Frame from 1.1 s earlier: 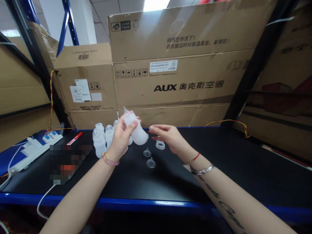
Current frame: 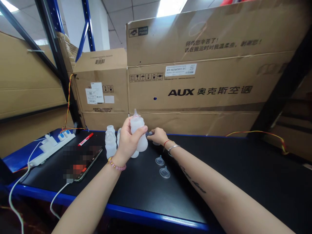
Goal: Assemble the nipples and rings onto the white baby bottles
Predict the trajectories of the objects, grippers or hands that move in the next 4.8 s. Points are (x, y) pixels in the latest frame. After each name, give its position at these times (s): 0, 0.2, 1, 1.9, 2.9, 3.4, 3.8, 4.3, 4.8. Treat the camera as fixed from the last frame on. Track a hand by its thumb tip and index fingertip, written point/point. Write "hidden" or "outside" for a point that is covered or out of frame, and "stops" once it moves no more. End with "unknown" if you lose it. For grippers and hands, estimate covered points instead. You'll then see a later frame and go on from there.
white baby bottle with nipple: (139, 134) (142, 136) (145, 158) (148, 162) (148, 165) (156, 147) (161, 150) (162, 152) (165, 153)
clear dome bottle cap: (150, 134) (158, 132) (164, 140) hidden (157, 147) (146, 125) (151, 129) (152, 129) (157, 131)
left hand: (147, 126)/(140, 118) (151, 129)/(144, 121) (158, 154)/(157, 143) (167, 155)/(164, 157) (166, 149)/(165, 140) (154, 126)/(145, 121) (155, 126)/(149, 123) (160, 129)/(154, 125) (163, 131)/(159, 126)
right hand: (148, 137)/(151, 137) (156, 132)/(158, 134) (167, 136)/(171, 140) unknown

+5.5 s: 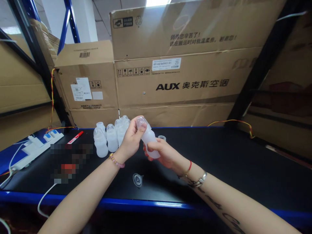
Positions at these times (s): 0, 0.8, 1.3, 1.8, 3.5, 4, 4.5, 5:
white baby bottle with nipple: (150, 141) (177, 120) (150, 132) (148, 147) hidden hidden (90, 134) (90, 134)
clear dome bottle cap: (141, 123) (180, 101) (140, 122) (142, 130) hidden hidden (87, 125) (87, 125)
clear silicone nipple: (138, 179) (146, 153) (142, 155) stops
left hand: (148, 123)/(145, 118) (148, 159)/(151, 155) (143, 140)/(143, 129) (154, 133)/(147, 126) unknown
right hand: (149, 147)/(147, 144) (170, 126)/(169, 123) (148, 144)/(148, 139) (143, 155)/(143, 152) (161, 131)/(164, 133) (162, 137)/(162, 138) (165, 135)/(165, 137) (154, 142)/(160, 143)

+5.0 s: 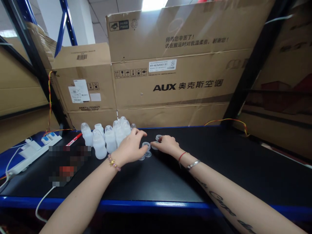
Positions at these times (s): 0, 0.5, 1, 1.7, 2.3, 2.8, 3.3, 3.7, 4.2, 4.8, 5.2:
clear silicone nipple: (141, 157) (142, 154) (142, 148) (146, 140) (151, 140) (145, 138) (144, 140) (145, 138) (146, 138) (145, 141) (144, 139)
translucent screw ring: (155, 145) (150, 145) (150, 145) (152, 139) (153, 140) (145, 139) (144, 140) (145, 138) (146, 138) (145, 141) (144, 139)
left hand: (146, 145)/(147, 136) (143, 157)/(143, 154) (144, 150)/(141, 147) (152, 143)/(149, 137) (152, 141)/(150, 139) (147, 135)/(144, 134) (145, 135)/(147, 135) (145, 135)/(148, 136) (141, 136)/(144, 138) (147, 140)/(148, 141) (143, 136)/(144, 137)
right hand: (152, 143)/(158, 144) (146, 144)/(153, 147) (148, 143)/(153, 147) (151, 134)/(155, 139) (149, 135)/(153, 140) (150, 133)/(147, 141) (142, 135)/(150, 142) (144, 136)/(147, 141) (144, 139)/(144, 143) (144, 142)/(146, 145) (143, 139)/(146, 142)

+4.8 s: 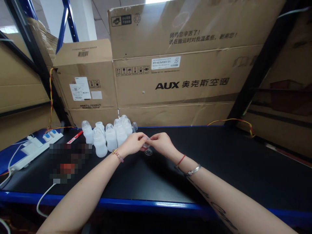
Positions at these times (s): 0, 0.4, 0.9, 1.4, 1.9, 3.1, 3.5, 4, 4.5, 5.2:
left hand: (148, 139)/(149, 140) (145, 134)/(146, 136) (144, 136)/(146, 138) (145, 137)/(148, 139) (143, 135)/(145, 132) (145, 137)/(146, 139) (144, 136)/(144, 138) (144, 136)/(146, 138) stops

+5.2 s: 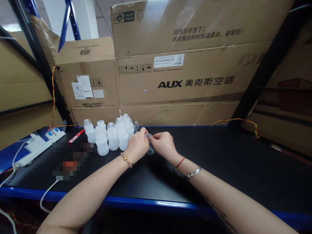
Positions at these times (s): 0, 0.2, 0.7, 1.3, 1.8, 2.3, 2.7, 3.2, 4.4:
clear silicone nipple: (148, 136) (149, 135) (145, 133) (151, 137) (156, 132) (156, 131) (158, 130) (159, 130) (161, 127)
translucent screw ring: (148, 136) (149, 135) (145, 133) (151, 137) (156, 133) (156, 132) (157, 131) (158, 131) (160, 129)
left hand: (145, 135)/(148, 135) (146, 135)/(149, 135) (145, 133)/(146, 132) (150, 132)/(151, 133) (148, 127)/(148, 124) (102, 119)/(98, 122) (107, 121)/(102, 123) (107, 131)/(104, 127) (146, 138)/(142, 131)
right hand: (149, 137)/(150, 143) (150, 136)/(150, 142) (146, 134)/(149, 139) (148, 127)/(149, 140) (154, 126)/(156, 135) (156, 125)/(153, 133) (156, 125)/(154, 132) (157, 125)/(154, 132) (159, 122)/(160, 128)

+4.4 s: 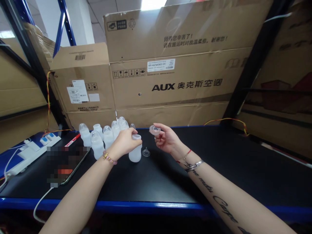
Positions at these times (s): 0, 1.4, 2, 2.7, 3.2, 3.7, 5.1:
clear silicone nipple: (155, 129) (150, 132) (147, 130) (142, 121) (140, 122) (139, 122) (138, 126)
translucent screw ring: (155, 131) (147, 136) (144, 135) (142, 128) (141, 127) (141, 129) (140, 133)
white baby bottle: (136, 149) (142, 147) (142, 150) (145, 143) (145, 143) (146, 144) (144, 148)
left hand: (141, 140)/(138, 133) (149, 146)/(146, 129) (148, 136)/(147, 132) (143, 125)/(140, 124) (144, 125)/(144, 122) (140, 122)/(145, 121) (142, 126)/(142, 117)
right hand: (153, 124)/(154, 130) (144, 130)/(152, 137) (141, 130)/(151, 139) (138, 139)/(140, 141) (139, 142)/(141, 141) (139, 144)/(142, 144) (138, 150)/(140, 149)

